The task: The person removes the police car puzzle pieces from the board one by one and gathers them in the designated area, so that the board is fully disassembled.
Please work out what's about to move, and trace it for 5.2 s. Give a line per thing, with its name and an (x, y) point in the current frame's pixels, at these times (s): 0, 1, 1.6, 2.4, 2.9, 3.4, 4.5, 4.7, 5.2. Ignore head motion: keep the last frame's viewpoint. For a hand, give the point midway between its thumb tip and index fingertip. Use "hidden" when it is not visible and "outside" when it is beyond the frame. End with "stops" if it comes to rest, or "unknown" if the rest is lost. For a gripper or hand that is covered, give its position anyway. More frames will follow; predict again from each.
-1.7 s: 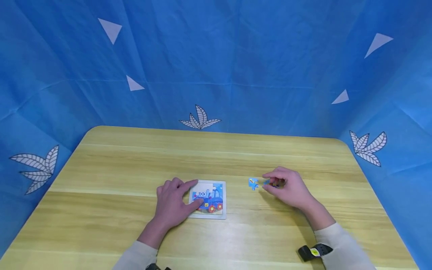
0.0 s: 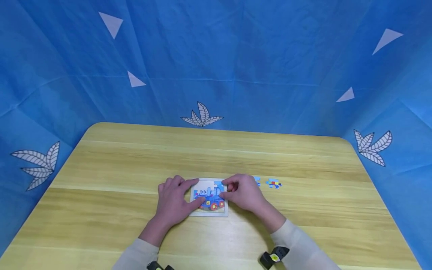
light blue sky corner puzzle piece: (219, 185) (220, 185) (220, 185) (219, 185) (218, 184) (218, 183) (239, 185) (253, 186) (283, 188)
right hand: (223, 189) (219, 187) (218, 189) (220, 187) (221, 182) (219, 181) (243, 183) (257, 185) (287, 187)

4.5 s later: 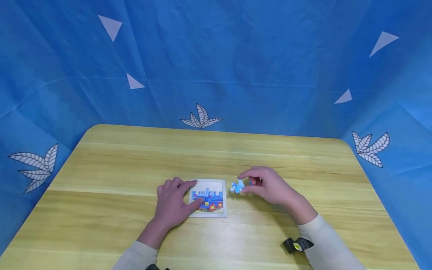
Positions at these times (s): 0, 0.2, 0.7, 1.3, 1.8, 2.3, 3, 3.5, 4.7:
light blue sky corner puzzle piece: (238, 187) (252, 187) (282, 190) (290, 190) stops
right hand: (242, 185) (255, 186) (286, 188) (292, 185) (290, 189) (291, 186) (245, 188) (214, 188) (203, 194)

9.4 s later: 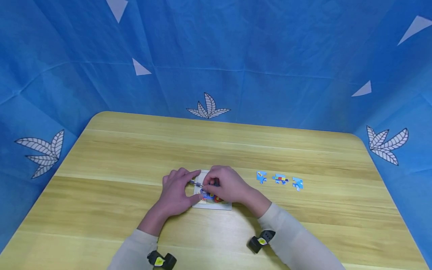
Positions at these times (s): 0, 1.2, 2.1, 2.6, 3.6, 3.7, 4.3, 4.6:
blue car-front edge puzzle piece: (197, 184) (227, 186) (259, 196) (260, 199) (263, 197) (263, 197) (265, 192) (265, 192)
right hand: (205, 188) (236, 188) (268, 202) (263, 198) (266, 198) (266, 197) (255, 191) (227, 189)

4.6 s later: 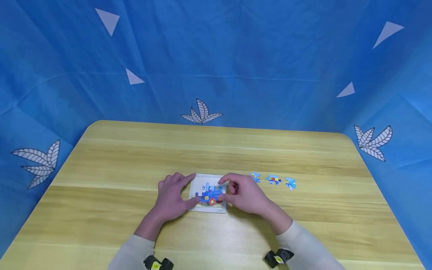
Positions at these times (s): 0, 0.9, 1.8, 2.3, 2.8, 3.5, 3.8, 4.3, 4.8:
blue center puzzle piece with eye and yellow badge: (207, 191) (207, 191) (207, 190) (207, 190) (206, 191) (206, 190) (207, 189) (224, 188) (249, 191)
right hand: (220, 191) (210, 190) (213, 187) (212, 186) (210, 186) (209, 189) (212, 189) (229, 189) (253, 192)

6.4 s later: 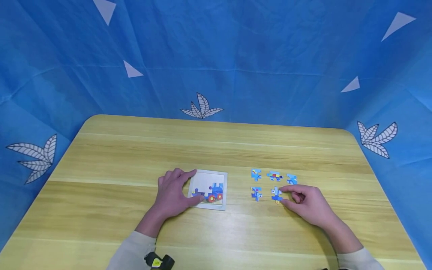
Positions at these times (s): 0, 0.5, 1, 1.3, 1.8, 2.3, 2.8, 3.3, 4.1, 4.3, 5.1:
blue car-rear edge puzzle piece: (217, 188) (217, 188) (217, 188) (217, 188) (217, 188) (217, 188) (217, 189) (218, 190) (217, 185) (218, 182) (258, 187)
right hand: (281, 195) (267, 189) (231, 187) (221, 188) (222, 190) (222, 190) (223, 188) (224, 189) (225, 191) (225, 189) (265, 194)

